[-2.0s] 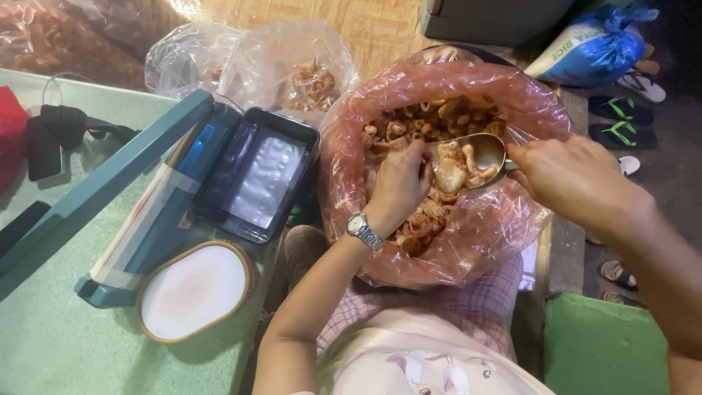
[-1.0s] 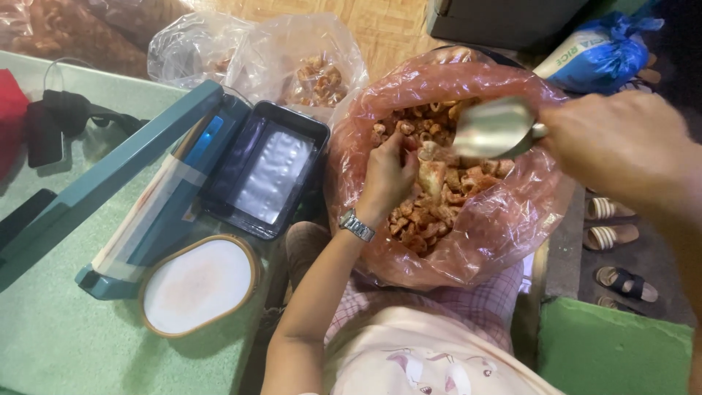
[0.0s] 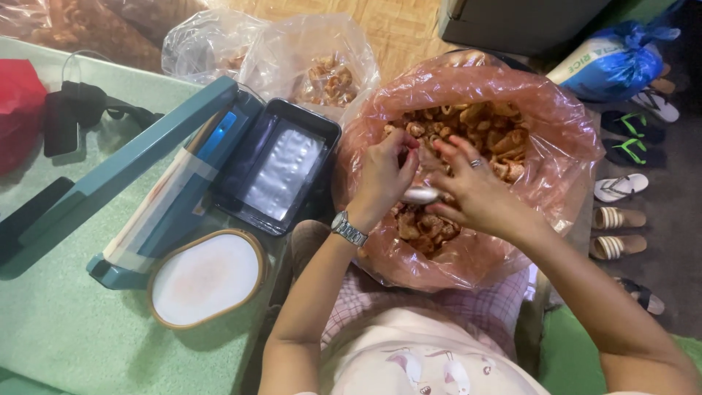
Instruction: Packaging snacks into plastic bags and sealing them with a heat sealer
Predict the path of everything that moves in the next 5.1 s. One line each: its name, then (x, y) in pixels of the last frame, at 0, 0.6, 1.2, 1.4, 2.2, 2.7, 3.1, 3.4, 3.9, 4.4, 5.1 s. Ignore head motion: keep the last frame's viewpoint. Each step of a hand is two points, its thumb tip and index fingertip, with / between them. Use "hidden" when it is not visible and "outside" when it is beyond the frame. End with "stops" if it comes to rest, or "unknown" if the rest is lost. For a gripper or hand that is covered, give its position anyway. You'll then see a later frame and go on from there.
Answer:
small clear plastic bag: (429, 162) (424, 164) (383, 148) (384, 153) (434, 143) (428, 160) (436, 171) (397, 150) (377, 148) (401, 146) (401, 139)
small curled snack piece: hidden hidden hidden hidden hidden hidden hidden hidden hidden (452, 116) (410, 131)
left hand: (416, 154)/(418, 147) (423, 215)/(440, 141) (413, 194)/(396, 135) (410, 203)/(388, 136) (402, 162)/(394, 121) (424, 186)/(413, 133) (412, 205)/(443, 175) (410, 200)/(411, 162) (406, 198)/(387, 163) (418, 191)/(405, 151) (414, 189)/(405, 142)
right hand: (425, 206)/(429, 177) (438, 140)/(425, 139) (415, 213)/(416, 213) (404, 194)/(413, 190) (462, 137)/(479, 127) (459, 143)/(423, 161) (459, 119)/(455, 123) (465, 129)/(456, 121) (452, 138)/(450, 135) (464, 126)/(461, 115) (458, 149)/(439, 93)

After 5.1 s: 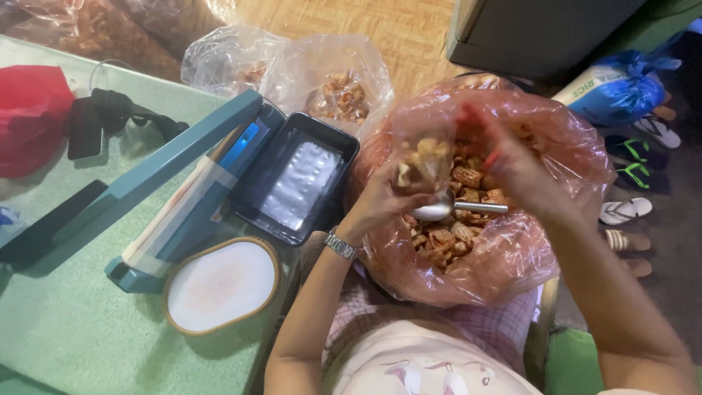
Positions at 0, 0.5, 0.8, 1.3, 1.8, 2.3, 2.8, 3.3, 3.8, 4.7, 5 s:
small clear plastic bag: (423, 156) (343, 188) (238, 234) (184, 270) (166, 270) (133, 297) (130, 319) (172, 286) (191, 240) (198, 228) (203, 237)
teal heat sealer with lever arm: (152, 169) (152, 169) (152, 169) (152, 169) (152, 169) (152, 169) (152, 169) (152, 169) (152, 169) (121, 181) (176, 178)
small curled snack piece: (432, 148) (331, 174) (253, 194) hidden hidden hidden hidden hidden hidden hidden hidden
left hand: (436, 204)/(427, 159) (292, 241)/(301, 161) (251, 285)/(211, 221) (188, 285)/(176, 244) (178, 288)/(167, 257) (159, 275)/(146, 257) (143, 275)/(142, 277) (144, 253)/(139, 266) (161, 216)/(154, 225) (144, 214)/(156, 193) (138, 206)/(154, 197)
right hand: (484, 167)/(464, 113) (352, 232)/(366, 162) (265, 259)/(269, 205) (239, 225)/(210, 222) (207, 232)/(201, 238) (178, 256)/(165, 247) (160, 261)/(158, 257) (193, 216)/(202, 213) (193, 185)/(195, 188) outside (70, 210)/(64, 191)

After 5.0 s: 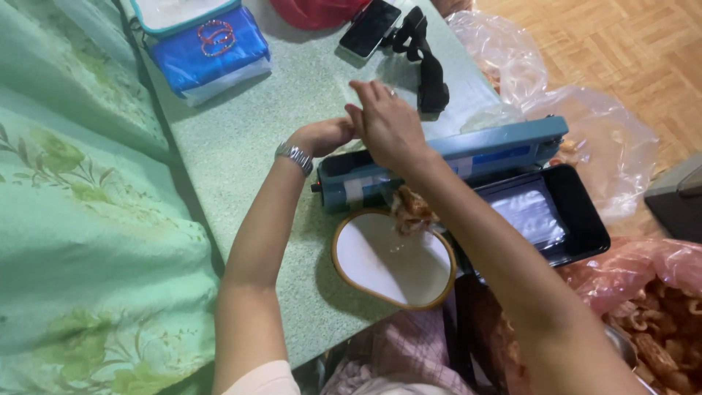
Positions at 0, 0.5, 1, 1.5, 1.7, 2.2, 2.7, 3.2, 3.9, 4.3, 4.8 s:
metal scoop: (623, 349) (623, 349) (623, 349) (623, 349) (623, 349) (623, 349) (623, 349) (623, 349) (582, 334) (683, 328) (690, 319)
small clear plastic bag: (411, 207) (411, 207) (404, 212) (407, 210) (406, 211) (421, 228) (494, 246) (674, 178) hidden hidden hidden
small clear plastic bag: hidden hidden hidden hidden hidden hidden hidden hidden (512, 227) (506, 231) (544, 202)
teal heat sealer with lever arm: (448, 150) (448, 154) (446, 158) (442, 158) (443, 157) (451, 134) stops
left hand: (361, 130)/(375, 132) (365, 94)/(334, 71) (384, 106)/(355, 92) (378, 109)/(356, 99) (380, 113)/(358, 99) unknown
right hand: (348, 106)/(353, 86) (359, 113)/(364, 109) (410, 203)/(430, 184) (408, 204)/(409, 175) (409, 205)/(408, 177) (427, 249)/(443, 196) (518, 301)/(652, 268) outside (610, 377)/(616, 365) outside (697, 353)/(695, 350)

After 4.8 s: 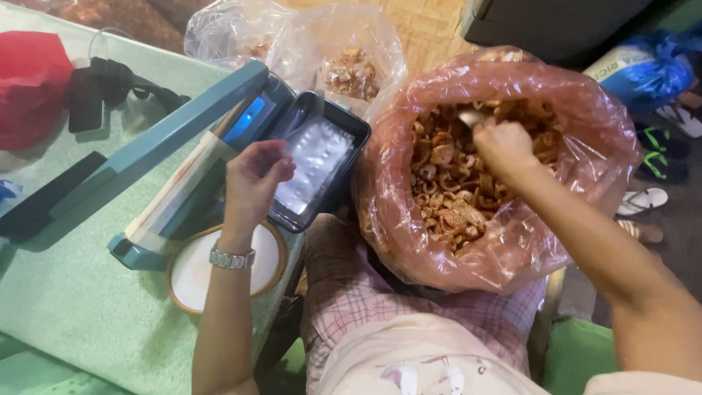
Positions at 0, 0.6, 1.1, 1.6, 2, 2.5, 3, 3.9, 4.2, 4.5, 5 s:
metal scoop: (473, 118) (455, 160) (454, 175) (469, 166) (477, 158) (490, 156) (506, 153) (529, 163) (528, 165) (559, 136) (482, 172)
small clear plastic bag: (298, 126) (361, 152) (372, 165) (355, 135) (371, 115) (399, 117) (445, 122) (460, 133) (480, 168) (456, 164) (441, 163)
left hand: (287, 159)/(283, 144) (361, 161)/(359, 140) (375, 175)/(379, 167) (368, 166)/(366, 159) (393, 154)/(396, 150) (417, 150)/(417, 149) (456, 138)/(459, 132) (476, 148)/(478, 148) (472, 154)/(476, 163) (449, 139)/(451, 139) (451, 131)/(448, 126)
right hand: (489, 138)/(488, 137) (481, 165)/(478, 164) (481, 180)/(470, 169) (496, 176)/(488, 159) (507, 184)/(497, 164) (518, 183)/(509, 167) (537, 185)/(528, 169) (572, 183)/(567, 175) (567, 166)/(574, 193) (603, 153)/(605, 175) (507, 165)/(508, 137)

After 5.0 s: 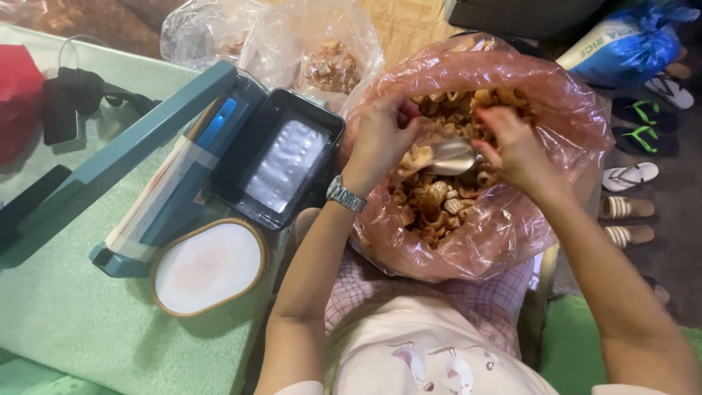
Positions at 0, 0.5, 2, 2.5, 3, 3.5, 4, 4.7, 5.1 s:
small clear plastic bag: (416, 154) (425, 127) (441, 136) (438, 126) (440, 129) (437, 138) (435, 147) (435, 164) (438, 169)
large yellow snack piece: hidden hidden (505, 98) (457, 119) (444, 124) (440, 141) (436, 147) hidden hidden
left hand: (420, 121)/(417, 116) (454, 192)/(424, 85) (432, 173)/(404, 99) (413, 155)/(394, 95) (386, 134)/(392, 107) (411, 154)/(393, 112) (413, 150)/(389, 117) (431, 193)/(425, 135) (432, 206)/(432, 149)
right hand: (480, 152)/(480, 124) (438, 130)/(442, 123) (503, 120)/(504, 84) (480, 128)/(482, 99) (471, 123)/(462, 106) (469, 139)/(451, 116) (474, 151)/(457, 130) (475, 182)/(443, 161) (455, 171)/(430, 158)

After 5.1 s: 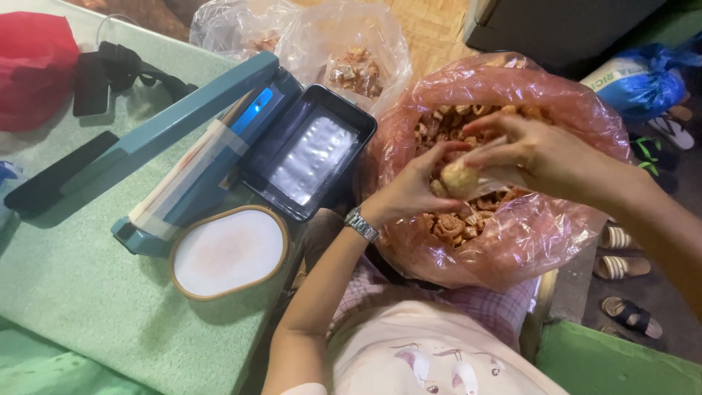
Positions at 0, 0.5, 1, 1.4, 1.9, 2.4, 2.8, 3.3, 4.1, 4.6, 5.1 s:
small clear plastic bag: (474, 173) (435, 154) (253, 205) (195, 227) (186, 247) (182, 248) (205, 252) (209, 218) (203, 208) (192, 208) (197, 216)
teal heat sealer with lever arm: (163, 125) (163, 125) (163, 125) (163, 125) (163, 125) (163, 125) (163, 125) (163, 125) (163, 125) (118, 145) (183, 140)
large yellow snack piece: hidden (433, 152) (244, 200) hidden hidden hidden hidden hidden hidden hidden hidden
left hand: (464, 209)/(469, 154) (406, 177)/(416, 124) (254, 278)/(191, 205) (172, 268)/(152, 224) (174, 266)/(153, 230) (158, 237)/(154, 236) (172, 263)/(160, 271) (160, 194)/(150, 206) (152, 190)/(151, 173) (135, 184)/(159, 167) (71, 159)/(114, 148)
right hand: (490, 176)/(467, 162) (424, 187)/(449, 105) (280, 236)/(268, 153) (242, 202)/(215, 200) (207, 230)/(184, 218) (183, 221)/(178, 218) (215, 214)/(227, 216) (192, 171)/(202, 171) (188, 154)/(185, 151) (5, 100)/outside (72, 175)/(62, 145)

